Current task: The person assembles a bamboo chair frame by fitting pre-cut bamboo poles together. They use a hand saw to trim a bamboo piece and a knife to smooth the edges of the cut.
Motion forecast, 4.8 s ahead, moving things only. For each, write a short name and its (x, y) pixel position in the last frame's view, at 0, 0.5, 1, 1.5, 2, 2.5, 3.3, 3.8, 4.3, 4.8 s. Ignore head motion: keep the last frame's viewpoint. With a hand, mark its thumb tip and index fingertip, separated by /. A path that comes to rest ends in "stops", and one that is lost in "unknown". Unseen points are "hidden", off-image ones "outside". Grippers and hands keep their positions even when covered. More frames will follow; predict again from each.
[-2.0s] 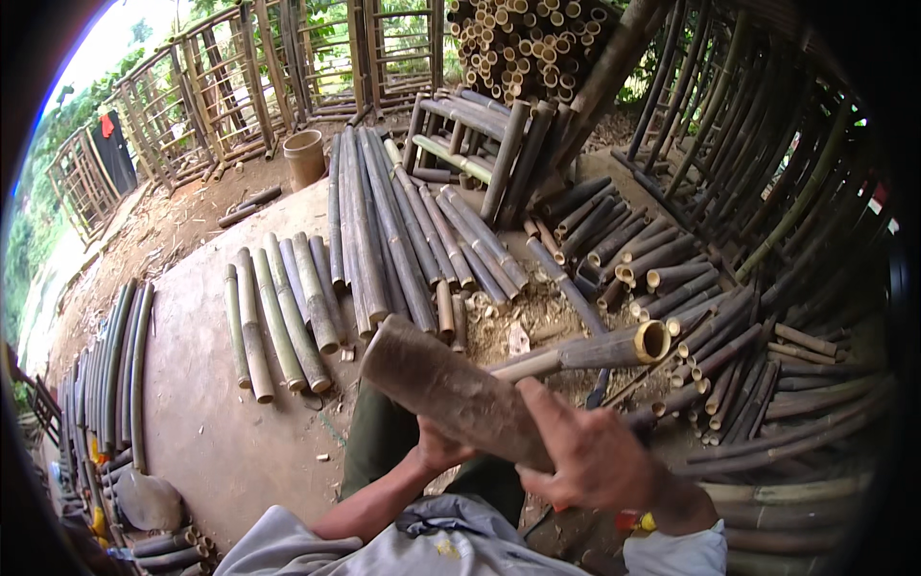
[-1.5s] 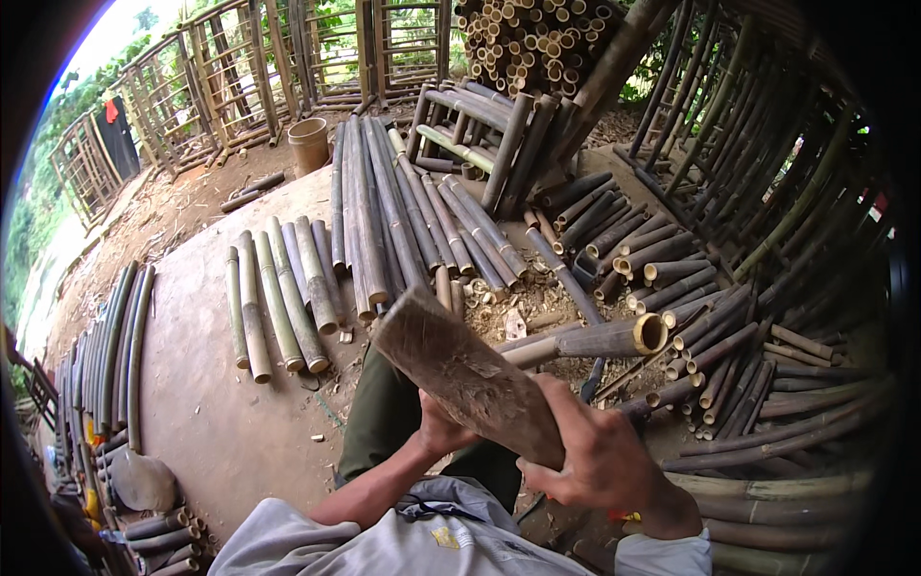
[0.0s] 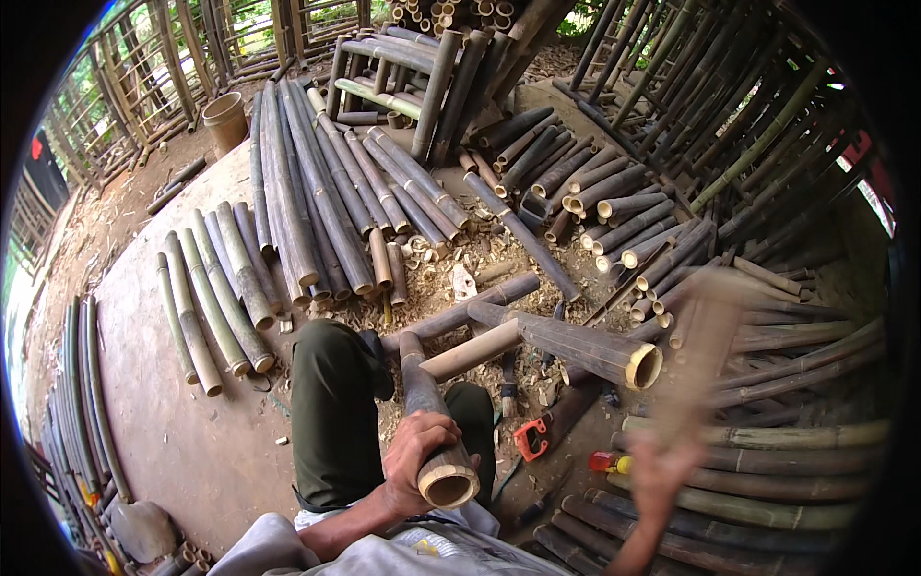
wooden mallet block: (698, 360) (667, 361) (688, 366) (819, 385) (726, 374) (342, 382) (549, 183) (673, 163) (491, 404) (476, 403)
bamboo chair frame: (472, 351) (466, 352) (474, 348) (498, 349) (493, 357) (528, 297) (443, 322) (456, 312) (444, 275) (409, 272)
dark bamboo pole with two holes: hidden (638, 341) (638, 341) (638, 341) (638, 341) (638, 341) (638, 341) (638, 341) (638, 341) (613, 329)
left hand: (476, 458)/(453, 439) (472, 461)/(449, 444) (462, 460)/(435, 436) (445, 447)/(418, 414) (455, 455)/(432, 424) (411, 350)/(370, 311) (380, 319)/(359, 290) (380, 305)/(359, 273) (326, 215)/(314, 196) (266, 196)/(266, 176)
right hand: (644, 443)/(687, 403) (620, 439)/(668, 396) (631, 448)/(662, 406) (650, 439)/(688, 397) (619, 421)/(658, 391) (455, 455)/(449, 324) (561, 329)/(615, 174) (648, 255)/(692, 173) (471, 434)/(490, 422) (577, 353)/(584, 368)

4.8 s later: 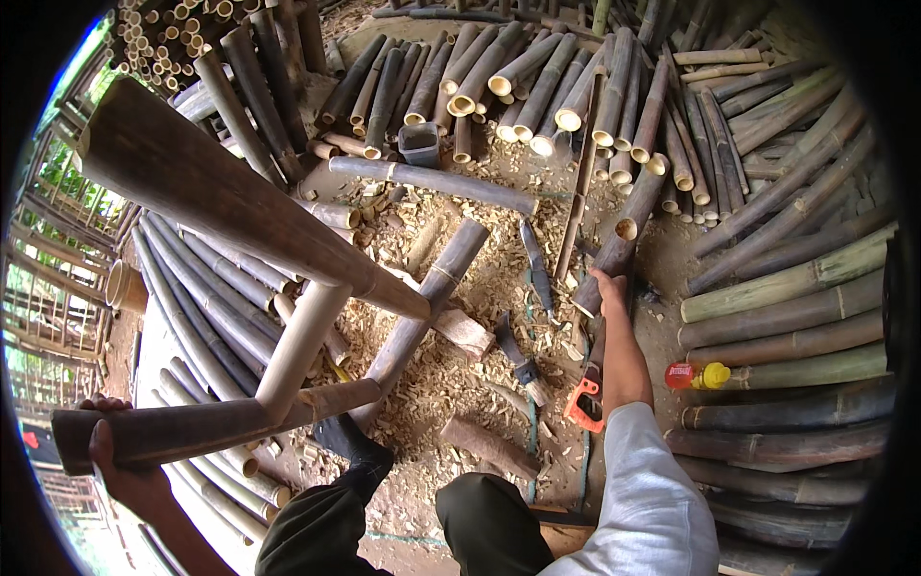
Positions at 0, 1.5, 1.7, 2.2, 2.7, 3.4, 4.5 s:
bamboo chair frame: (302, 346) (241, 372) (243, 368) (228, 377) (220, 387) (183, 438) (227, 390)
dark bamboo pole with two holes: (622, 238) (142, 109) (189, 130) (175, 124) (194, 149) (176, 141) (192, 140)
left hand: (97, 424)/(92, 395) (127, 376)/(121, 367) (132, 371)/(126, 361) (133, 359)/(129, 353) (129, 367)/(118, 350) (35, 393)/(47, 352) unknown
right hand: (590, 266)/(609, 275) outside unknown

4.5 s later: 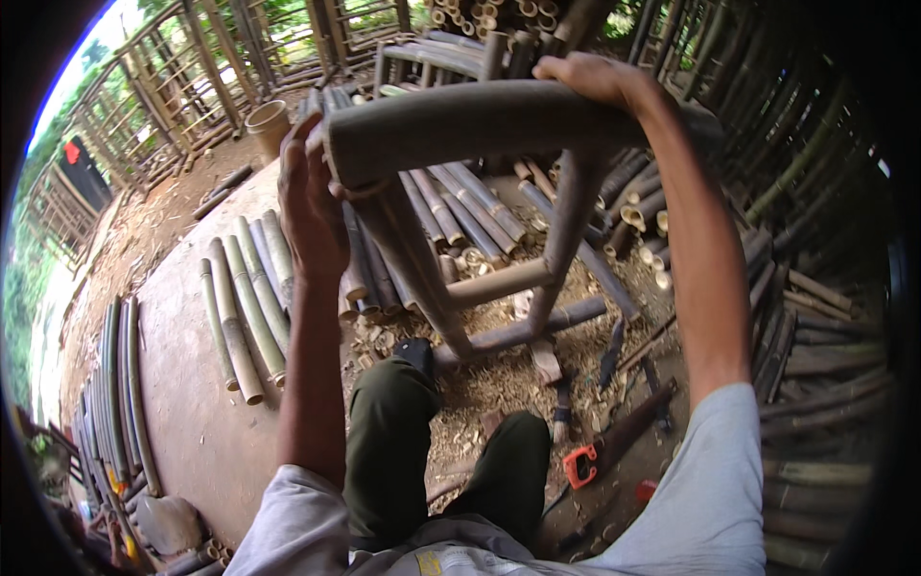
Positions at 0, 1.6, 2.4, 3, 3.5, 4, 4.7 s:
wooden mallet block: (492, 426) (492, 426) (492, 426) (492, 426) (492, 426) (492, 426) (631, 373)
bamboo chair frame: (498, 284) (503, 275) (486, 252) (506, 303) (520, 268) (521, 318) (522, 283)
dark bamboo pole with two holes: (511, 118) (492, 117) (500, 110) (533, 110) (770, 194) (649, 316) (637, 299)
left hand: (288, 146)/(323, 113) (387, 169)/(335, 144) (410, 143)/(382, 114) (465, 318)/(448, 295) (513, 237)/(485, 181) (540, 296)/(530, 256) (488, 253)/(489, 231)
right hand: (541, 77)/(540, 85) (554, 67)/(557, 83) (580, 2)/(594, 31) (596, 54)/(615, 95) (798, 188)/(782, 182) (530, 451)/(534, 451) (622, 376)/(612, 354)

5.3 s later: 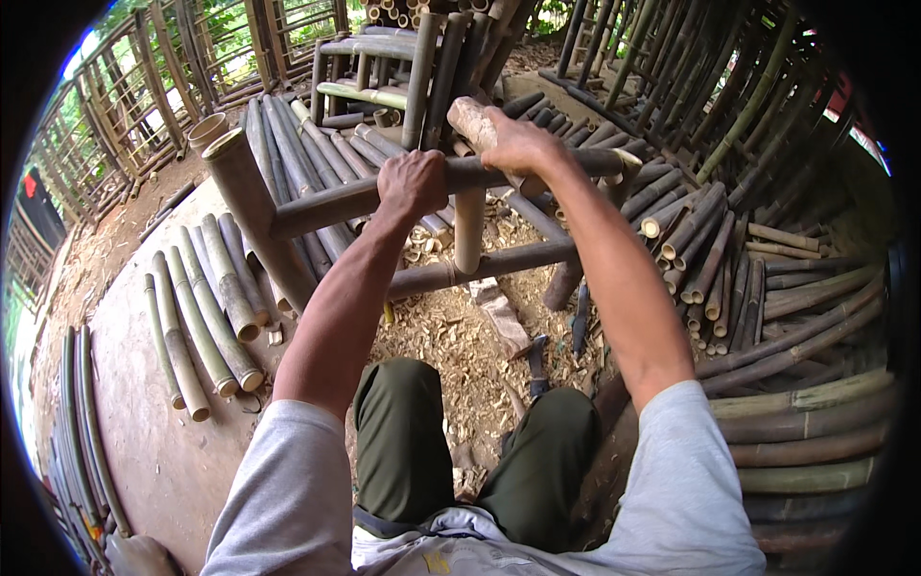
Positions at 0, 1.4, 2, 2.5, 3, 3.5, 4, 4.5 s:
wooden mallet block: (486, 134) (560, 403) (554, 469) stops
bamboo chair frame: (469, 228) (479, 236) (465, 205) (449, 133) (430, 232) (424, 257) (429, 270) (427, 257)
dark bamboo pole with two holes: (593, 230) (613, 233) (645, 169) (568, 84) (471, 12) (454, 27) (469, 41) outside
left hand: (426, 185)/(429, 175) (495, 208)/(482, 160) (485, 149)/(475, 110) (393, 84)/(358, 76) (375, 221)/(351, 214) (264, 184)/(239, 156) (173, 54)/(199, 59) (189, 28)/(220, 36)
right hand: (487, 157)/(487, 108) (542, 438)/(567, 417) (818, 505)/(762, 541) unknown

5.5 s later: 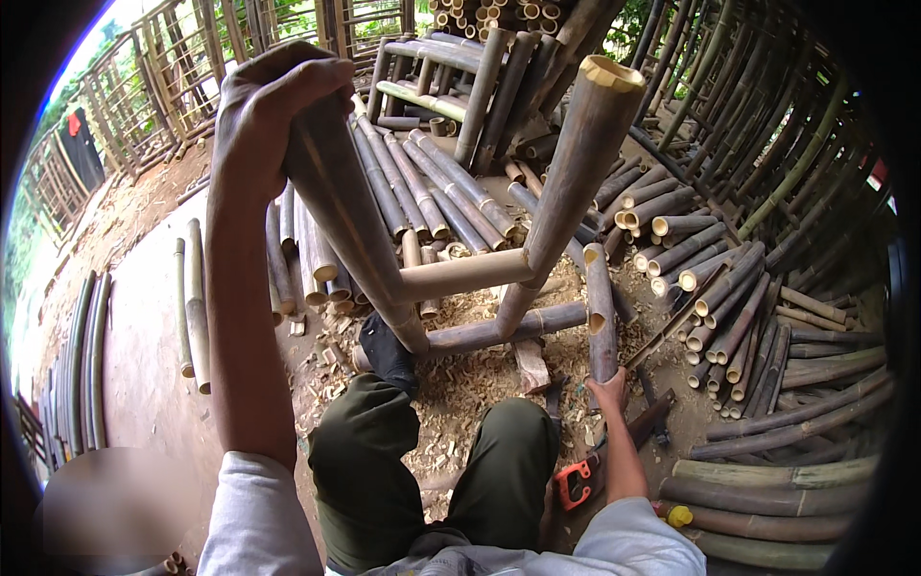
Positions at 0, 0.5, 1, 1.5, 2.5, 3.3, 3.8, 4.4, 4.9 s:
bamboo chair frame: (463, 274) (438, 279) (434, 287) (447, 284) (466, 281) (477, 289) stops
left hand: (339, 66)/(345, 78) (357, 66)/(366, 68) (378, 64)/(384, 65) (399, 70)/(401, 75) (398, 66)/(405, 70) (425, 47)/(406, 27) (417, 79)/(414, 70) (412, 89)/(394, 77) (399, 111)/(397, 99)
right hand: (590, 379)/(622, 364) (508, 69)/(535, 75) (563, 79)/(578, 87) (590, 86)/(606, 104) (590, 88)/(608, 96) (530, 87)/(548, 80) (557, 107)/(569, 109) (575, 95)/(583, 91) (641, 161)/(651, 152)

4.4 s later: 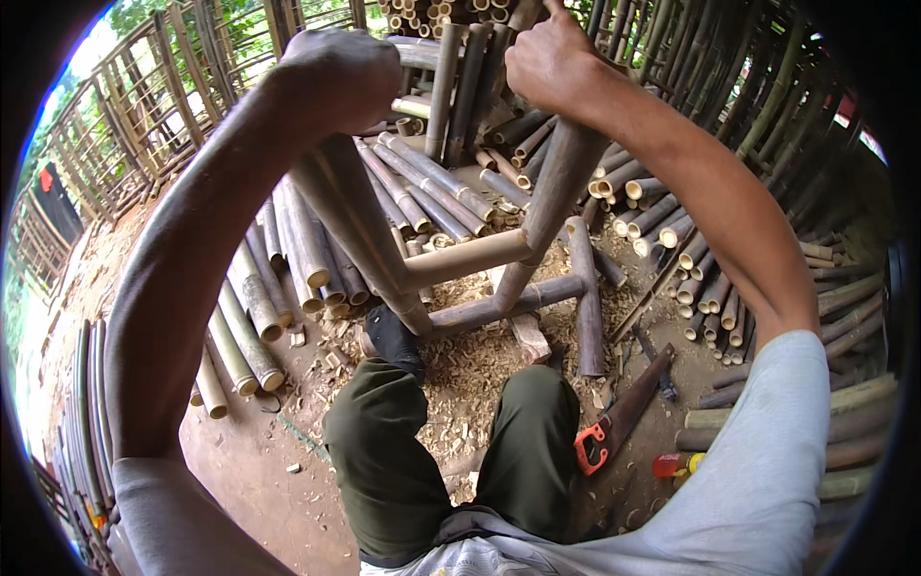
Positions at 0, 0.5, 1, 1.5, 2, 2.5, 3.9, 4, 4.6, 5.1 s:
bamboo chair frame: (466, 258) (466, 258) (466, 258) (466, 258) (466, 258) (466, 258) (496, 235) (487, 224) (485, 200) (478, 199)
hand saw with orange handle: (622, 412) (622, 412) (622, 412) (622, 412) (622, 412) (622, 412) (620, 407) (618, 407) (683, 401) (585, 273)
left hand: (380, 89)/(362, 80) (372, 109)/(368, 99) (372, 105)/(379, 93) (355, 113)/(354, 108) (345, 103)/(341, 110) (369, 87)/(359, 70) (476, 255)/(460, 212) (474, 243)/(460, 212) (475, 217)/(458, 190) (483, 172)/(458, 193)
right hand: (525, 74)/(532, 70) (593, 122)/(601, 113) (555, 86)/(575, 91) (543, 93)/(561, 93) (563, 98)/(583, 104) (571, 92)/(588, 93) (573, 457)/(584, 444) (571, 460)/(582, 446) (658, 436)/(661, 433) (616, 379)/(614, 337)

